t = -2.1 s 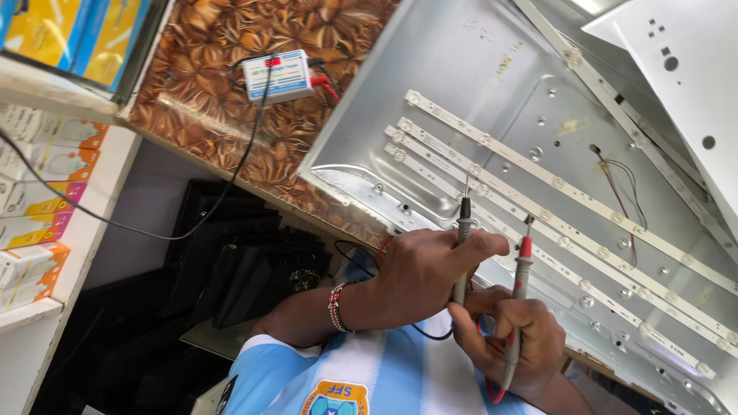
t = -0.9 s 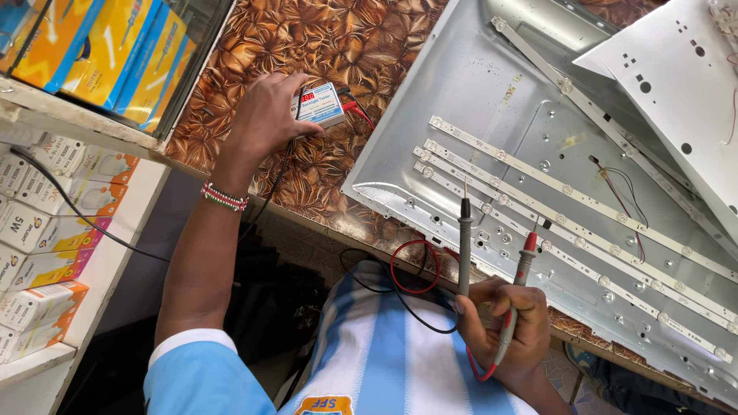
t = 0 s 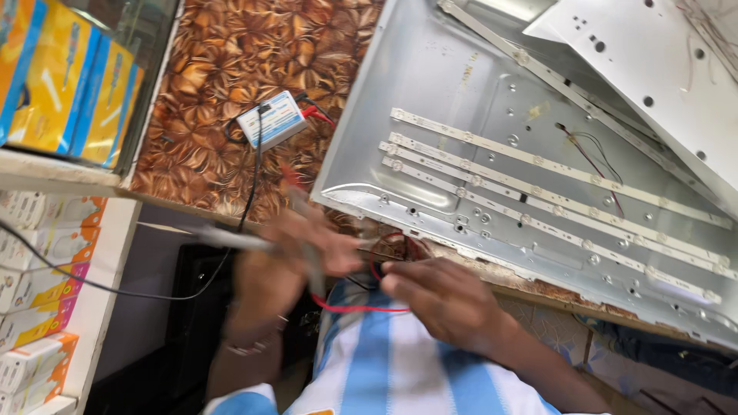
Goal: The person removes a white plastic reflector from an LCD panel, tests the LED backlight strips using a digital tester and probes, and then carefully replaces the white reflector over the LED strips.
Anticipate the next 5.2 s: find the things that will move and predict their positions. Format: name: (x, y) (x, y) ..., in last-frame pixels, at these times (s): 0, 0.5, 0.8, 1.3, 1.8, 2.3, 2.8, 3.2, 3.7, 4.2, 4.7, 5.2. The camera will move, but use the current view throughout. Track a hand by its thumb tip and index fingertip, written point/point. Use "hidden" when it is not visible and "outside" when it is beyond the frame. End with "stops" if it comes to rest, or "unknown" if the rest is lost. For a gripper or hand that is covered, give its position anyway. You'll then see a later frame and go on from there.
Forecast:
pair of red and black test probes: (283, 236) (271, 27) (278, 41) (288, 52) (297, 54) stops
wide cream LED strip: (553, 167) (553, 167) (553, 167) (553, 167) (553, 167) (556, 168) (567, 164) (582, 159) (582, 159) (570, 161) (572, 170) (572, 170)
pair of narrow white LED strips: (567, 90) (567, 90) (567, 90) (567, 90) (567, 90) (567, 90) (567, 90) (567, 90) (567, 90) (567, 90) (585, 98) (555, 94)
left hand: (289, 218)/(324, 231) (263, 43)/(261, 53) (272, 53)/(260, 50) (269, 70)/(247, 48) unknown
right hand: (413, 294)/(389, 281) (556, 268)/(572, 245) (719, 271)/outside outside (690, 244)/(691, 216) (669, 204)/(668, 184) (670, 197)/(668, 188) (644, 225)/(642, 211) (646, 225)/(648, 218) (669, 202)/(665, 183) (668, 182)/(667, 154) (656, 155)/(655, 136)

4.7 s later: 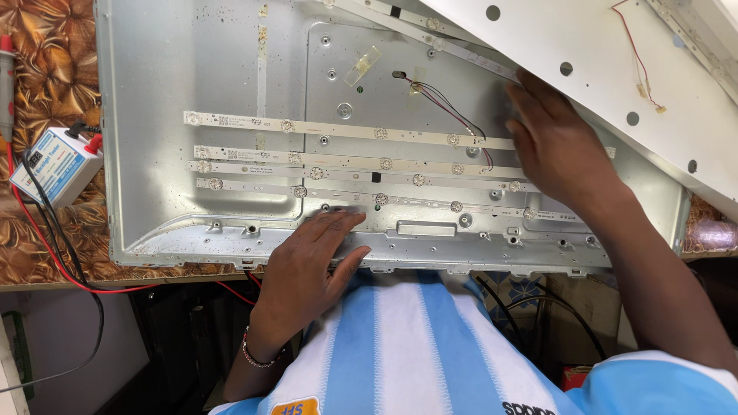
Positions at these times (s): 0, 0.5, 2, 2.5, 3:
pair of narrow white LED strips: (421, 28) (396, 25) hidden hidden (631, 0)
right hand: (515, 125)/(511, 88) (511, 84)/(506, 60) unknown

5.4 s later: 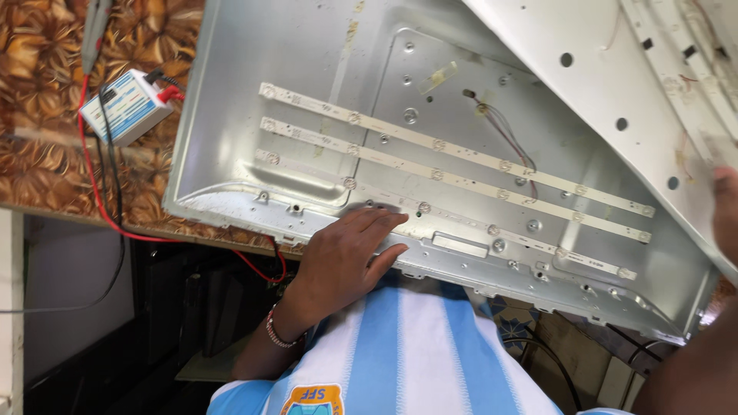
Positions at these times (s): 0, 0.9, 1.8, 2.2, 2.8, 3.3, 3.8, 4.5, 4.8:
white plastic reflector sheet: (646, 86) (676, 81) (657, 110) (623, 117) (636, 112) (635, 114) (612, 141) (603, 125) (607, 128)
narrow LED strip with black patch: (680, 98) (680, 98) (680, 98) (680, 98) (544, 167) hidden hidden hidden hidden
bundle of wired LED strips: (709, 63) (709, 63) (709, 63) (593, 95) (549, 153) (540, 158) (523, 193) hidden hidden
left hand: (404, 247)/(405, 218) (507, 79)/(551, 45) (466, 118)/(489, 115) (443, 130)/(463, 122) (502, 190)/(555, 105) (517, 155)/(513, 126) (494, 191)/(501, 160) (541, 260)/(626, 201) (522, 192)/(556, 164)
right hand: (728, 168)/(696, 176) (676, 228)/(672, 212) (723, 128)/outside (648, 181)/(688, 121) (634, 219)/(629, 180) (600, 233)/(618, 203) (598, 248)/(605, 230) (631, 223)/(621, 234) (634, 220)/(625, 225)

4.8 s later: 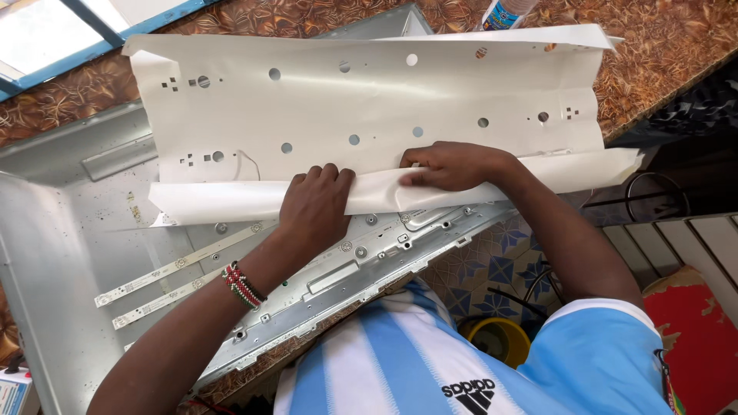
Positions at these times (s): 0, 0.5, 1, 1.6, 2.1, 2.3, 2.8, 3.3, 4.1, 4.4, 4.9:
white plastic reflector sheet: (375, 124) (379, 124) (374, 126) (368, 127) (361, 142) (355, 137) (368, 130) (363, 130) (368, 133) (370, 145) (367, 152)
piece of beige masking tape: hidden hidden hidden hidden (368, 183) (368, 183) (368, 183) (366, 178) (415, 106) (389, 241) (393, 266)
left hand: (344, 212)/(347, 178) (347, 210)/(348, 188) (342, 205)/(336, 180) (346, 200)/(339, 170) (351, 206)/(339, 174) (349, 205)/(339, 177) (339, 200)/(338, 166) (345, 200)/(341, 168) stops
right hand: (399, 177)/(411, 179) (415, 209)/(411, 166) (401, 193)/(412, 183) (438, 193)/(448, 171) (463, 158)/(476, 164) (454, 166)/(456, 146) (407, 190)/(404, 166) (376, 198)/(372, 190) (407, 117)/(415, 115) (404, 251)/(399, 249) (398, 275)/(389, 273)

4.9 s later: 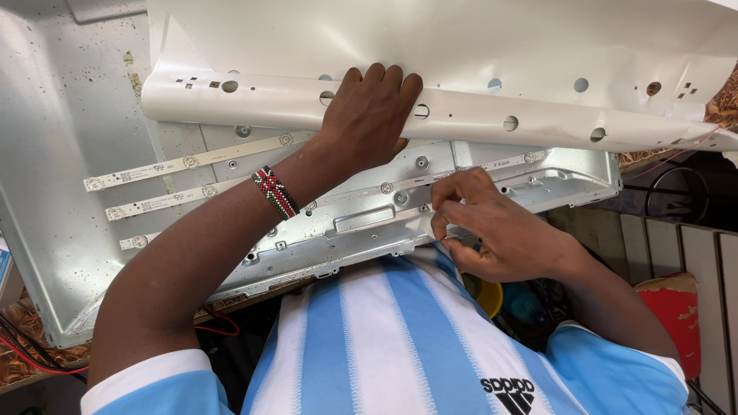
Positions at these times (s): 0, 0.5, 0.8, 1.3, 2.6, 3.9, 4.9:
white plastic reflector sheet: (444, 71) (439, 73) (442, 72) (447, 51) (427, 53) (445, 81) (432, 82)
left hand: (401, 140)/(404, 93) (401, 138)/(404, 93) (401, 140)/(404, 95) (397, 132)/(406, 89) (371, 108)/(385, 113) (401, 187)/(404, 140) (384, 193)/(416, 140)
right hand: (451, 243)/(441, 238) (444, 243)/(426, 243) (440, 254)/(421, 238) (479, 145)/(488, 90) outside outside (487, 63)/outside

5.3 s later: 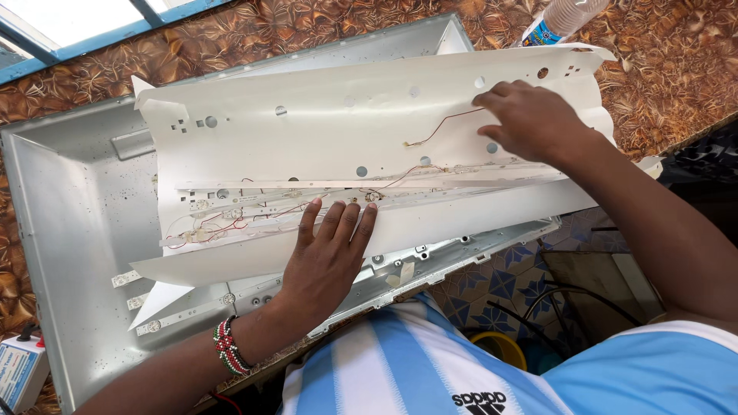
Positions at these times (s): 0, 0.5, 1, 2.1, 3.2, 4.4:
white plastic reflector sheet: (375, 161) (378, 153) (380, 144) (383, 156) (384, 161) (382, 164)
bundle of wired LED strips: (352, 191) (361, 188) (372, 188) stops
thin red wire with connector: (455, 115) (441, 167) (489, 124) (489, 124) (489, 124) (418, 155)
left hand: (355, 257)/(370, 210) (358, 251)/(373, 200) (388, 238)/(368, 205) (354, 261)/(351, 173) (337, 221)/(335, 221) (343, 238)/(337, 232)
right hand: (479, 131)/(478, 103) (463, 170)/(462, 170) (438, 243)/(442, 204) (448, 252)/(434, 165) (439, 220)/(422, 205) (413, 164)/(413, 158)

